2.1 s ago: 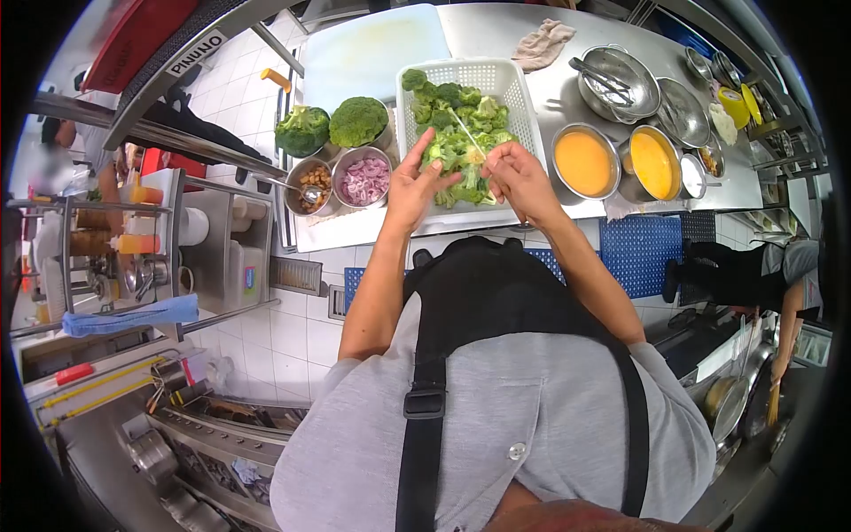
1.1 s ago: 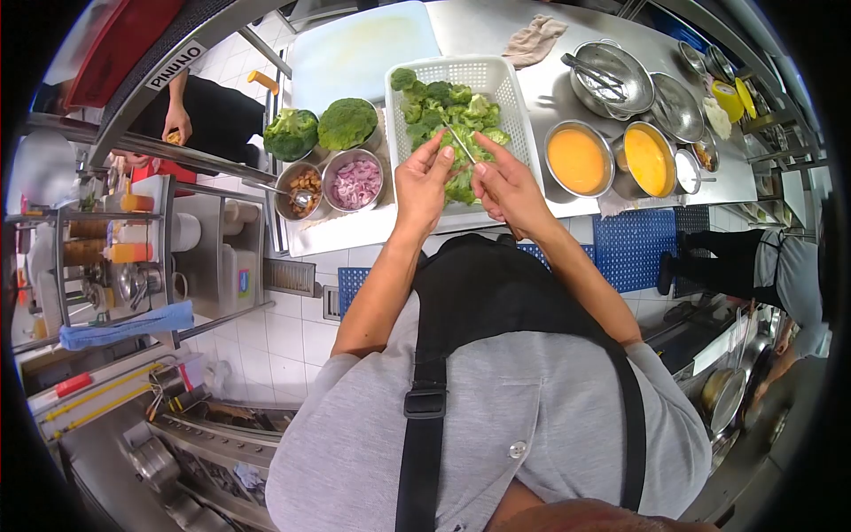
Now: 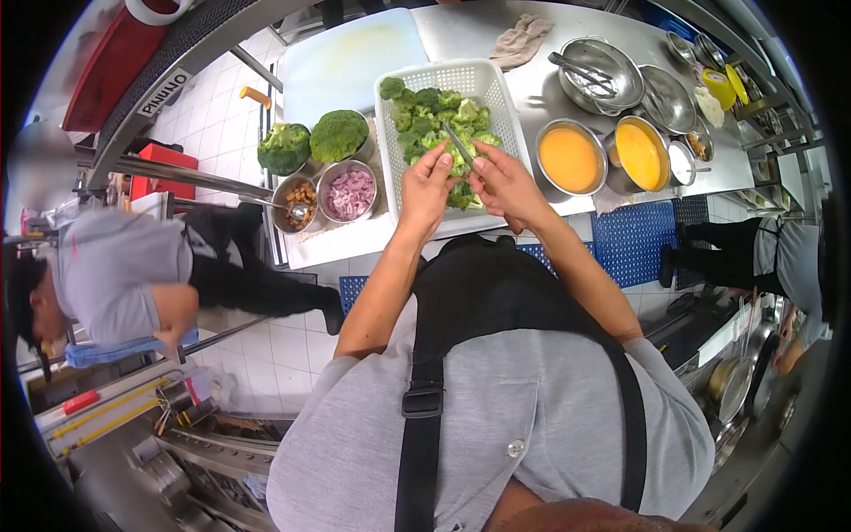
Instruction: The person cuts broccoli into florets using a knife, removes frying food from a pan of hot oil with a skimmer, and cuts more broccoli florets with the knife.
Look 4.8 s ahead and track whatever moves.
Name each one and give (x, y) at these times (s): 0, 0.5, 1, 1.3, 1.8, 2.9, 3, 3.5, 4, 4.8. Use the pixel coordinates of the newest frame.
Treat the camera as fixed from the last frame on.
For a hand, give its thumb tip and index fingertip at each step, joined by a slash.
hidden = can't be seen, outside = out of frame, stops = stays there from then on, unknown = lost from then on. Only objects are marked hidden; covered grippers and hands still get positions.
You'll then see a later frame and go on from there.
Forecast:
small paring knife: (468, 158) (497, 112) (501, 164) (488, 178) (478, 178) (470, 146) (474, 145) (465, 158) (465, 160) (462, 151)
partly cut broccoli head: (459, 180) (459, 180) (467, 169) (457, 163) (452, 163) (455, 174) stops
broccoli floret: hidden hidden hidden (429, 176) (430, 175) (441, 153) (442, 150) (436, 139) (436, 140) (453, 145)
left hand: (447, 155)/(452, 141) (427, 94)/(414, 86) (471, 198)/(440, 181) (444, 180)/(427, 163) (444, 180)/(426, 165) (455, 162)/(434, 138) (450, 156)/(434, 135) (423, 140)/(417, 133) (426, 142)/(417, 131) (438, 146)/(442, 128)
right hand: (477, 162)/(469, 146) (499, 116)/(496, 112) (507, 175)/(502, 167) (499, 188)/(493, 182) (487, 182)/(484, 179) (477, 153)/(462, 137) (481, 149)/(466, 131) (475, 161)/(465, 127) stops

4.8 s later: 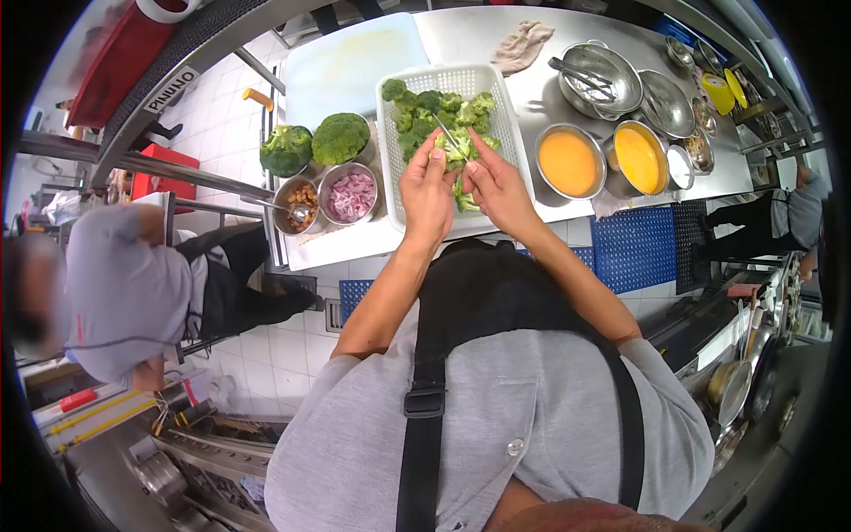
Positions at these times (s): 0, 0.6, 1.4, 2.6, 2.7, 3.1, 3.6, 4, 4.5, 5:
small paring knife: (463, 154) (470, 146) hidden (460, 171) (461, 171) (459, 169) (455, 163) (465, 152) stops
partly cut broccoli head: (459, 180) (459, 180) (463, 166) (446, 162) (445, 161) (441, 158) (442, 160) (451, 177) stops
broccoli floret: hidden hidden hidden (426, 159) (426, 159) (421, 156) (422, 160) (435, 141) (440, 135) (446, 134)
left hand: (439, 149)/(443, 131) (440, 141)/(447, 127) (478, 184)/(452, 186) (442, 169)/(413, 151) (440, 166)/(411, 149) (434, 162)/(408, 147) (435, 168)/(412, 153) (433, 145)/(426, 136) (431, 138)/(425, 122) (434, 142)/(430, 131)
right hand: (471, 167)/(470, 135) (479, 147)/(467, 136) (497, 136)/(496, 133) (470, 175)/(464, 173) (470, 174)/(464, 171) (468, 175)/(465, 173) (460, 166)/(461, 169) (474, 155)/(461, 132) (475, 159)/(466, 129) (467, 163)/(466, 124)

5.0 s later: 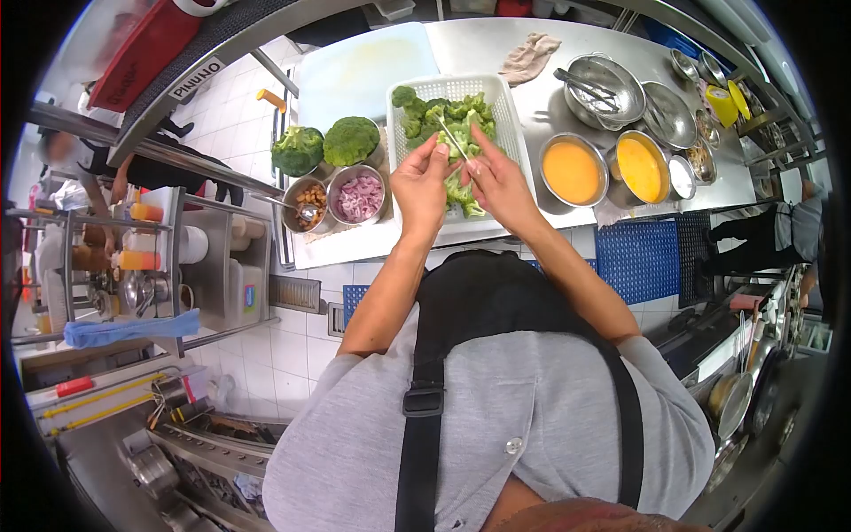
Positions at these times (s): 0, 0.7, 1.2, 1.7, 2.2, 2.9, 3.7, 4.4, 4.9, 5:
small paring knife: (465, 158) (484, 127) (481, 181) (479, 181) (497, 187) (477, 171) (460, 164) (443, 154) (470, 163) (468, 165)
partly cut broccoli head: (456, 181) (456, 181) (460, 170) (458, 172) (458, 152) (452, 146) (448, 153) (444, 160) (455, 171) (455, 171)
left hand: (440, 145)/(437, 136) (432, 119)/(437, 116) (449, 185)/(437, 170) (446, 161)/(427, 145) (459, 174)/(443, 155) (446, 155)/(425, 137) (436, 161)/(419, 157) (426, 161)/(414, 167) (405, 153)/(413, 141) (412, 148)/(424, 141)
right hand: (471, 166)/(472, 129) (488, 127)/(477, 119) (493, 185)/(490, 186) (492, 185)/(492, 188) (508, 192)/(504, 194) (487, 177)/(485, 182) (464, 174)/(465, 177) (445, 163)/(449, 164) (476, 169)/(464, 165) (475, 171)/(464, 164)

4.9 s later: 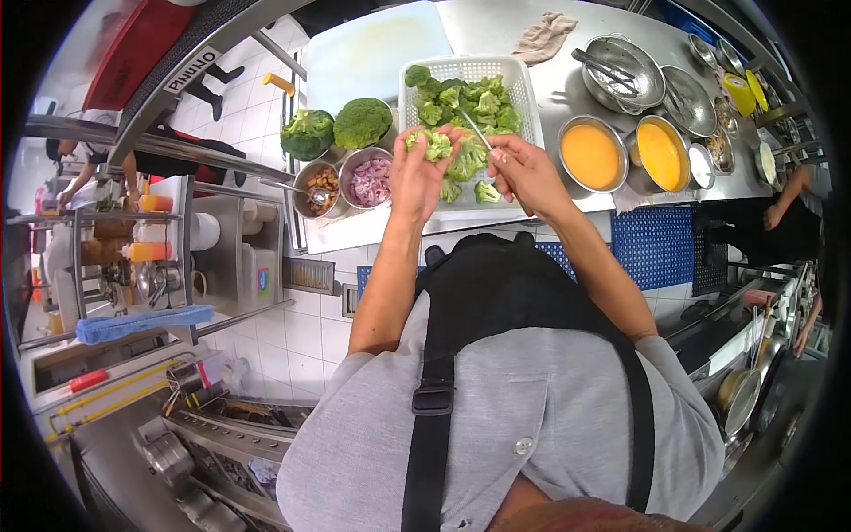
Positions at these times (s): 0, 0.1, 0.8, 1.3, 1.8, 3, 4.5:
small paring knife: (488, 146) (486, 148) (488, 148) (487, 149) (483, 139) (493, 173) (502, 156)
broccoli floret: (432, 145) (445, 142) (467, 135) (472, 133) (469, 128) hidden hidden
left hand: (420, 136)/(428, 124) (427, 131)/(439, 123) (453, 128)/(459, 120) (455, 131)/(465, 118) (454, 126)/(470, 120) (469, 169)/(457, 146) (457, 161)/(456, 133)
right hand: (494, 153)/(482, 148) (493, 155)/(481, 148) (497, 154)/(489, 123) (492, 155)/(492, 121) (486, 145)/(489, 114) (503, 181)/(501, 178) (509, 156)/(501, 153)

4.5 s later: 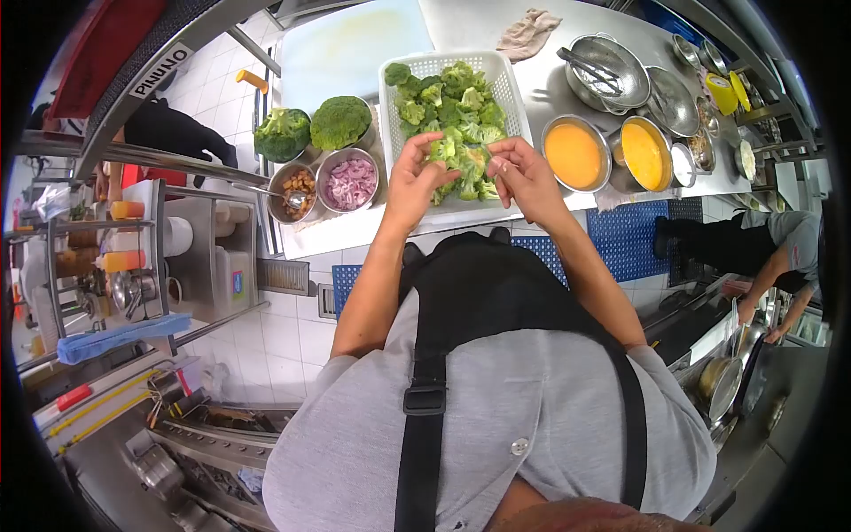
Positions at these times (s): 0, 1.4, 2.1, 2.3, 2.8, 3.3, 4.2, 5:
small paring knife: (489, 160) (518, 136) (492, 176) (494, 172) (503, 163) (499, 158) (497, 176) (466, 162)
broccoli floret: (443, 152) (436, 93) hidden hidden hidden hidden hidden hidden
small broccoli stem scrap: hidden hidden hidden (446, 156) (306, 99) hidden hidden hidden
left hand: (443, 165)/(441, 135) (445, 102)/(432, 80) (456, 165)/(450, 148) (459, 163)/(451, 146) (315, 103)/(305, 99) (281, 77)/(264, 78) (451, 159)/(438, 141) (449, 160)/(438, 151)
right hand: (497, 160)/(489, 156) (518, 141)/(514, 140) (500, 190)/(495, 179) (495, 184)/(493, 171) (500, 178)/(501, 159) (499, 174)/(498, 158) (509, 191)/(502, 178) (469, 172)/(468, 164)

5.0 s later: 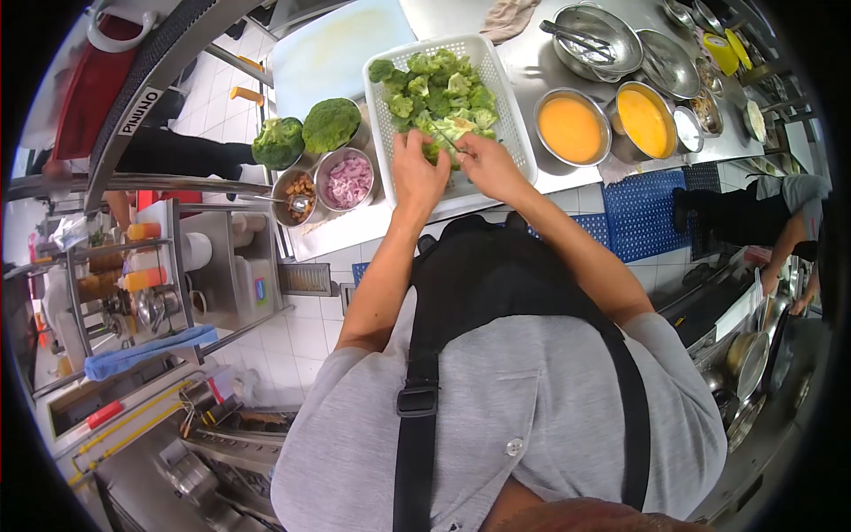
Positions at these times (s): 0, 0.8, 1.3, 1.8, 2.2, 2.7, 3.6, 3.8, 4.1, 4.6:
small paring knife: (455, 148) (455, 137) (463, 138) (460, 137) (458, 133) (469, 119) (489, 146) (480, 156) (473, 155) (463, 138)
partly cut broccoli head: (447, 137) (445, 156) (445, 156) (445, 156) (445, 156) (445, 156) (461, 154) (456, 149) (453, 147) (446, 139)
broccoli floret: (432, 152) (422, 136) (427, 126) (431, 120) (433, 117) (438, 107) hidden hidden hidden hidden
left hand: (438, 148)/(426, 140) (429, 147)/(414, 134) (423, 135)/(421, 111) (427, 125)/(426, 107) (435, 123)/(436, 112) (434, 110)/(438, 102) (450, 153)/(440, 143) (445, 152)/(435, 138) (445, 152)/(434, 140) (439, 142)/(427, 128)
right hand: (458, 157)/(458, 150) (457, 146)/(461, 141) (473, 148)/(470, 148) (468, 143)/(472, 150) (464, 137)/(469, 146) (477, 115)/(468, 112) (497, 147)/(494, 146) (489, 162)/(487, 164) (483, 161)/(481, 164) (468, 140)/(469, 145)

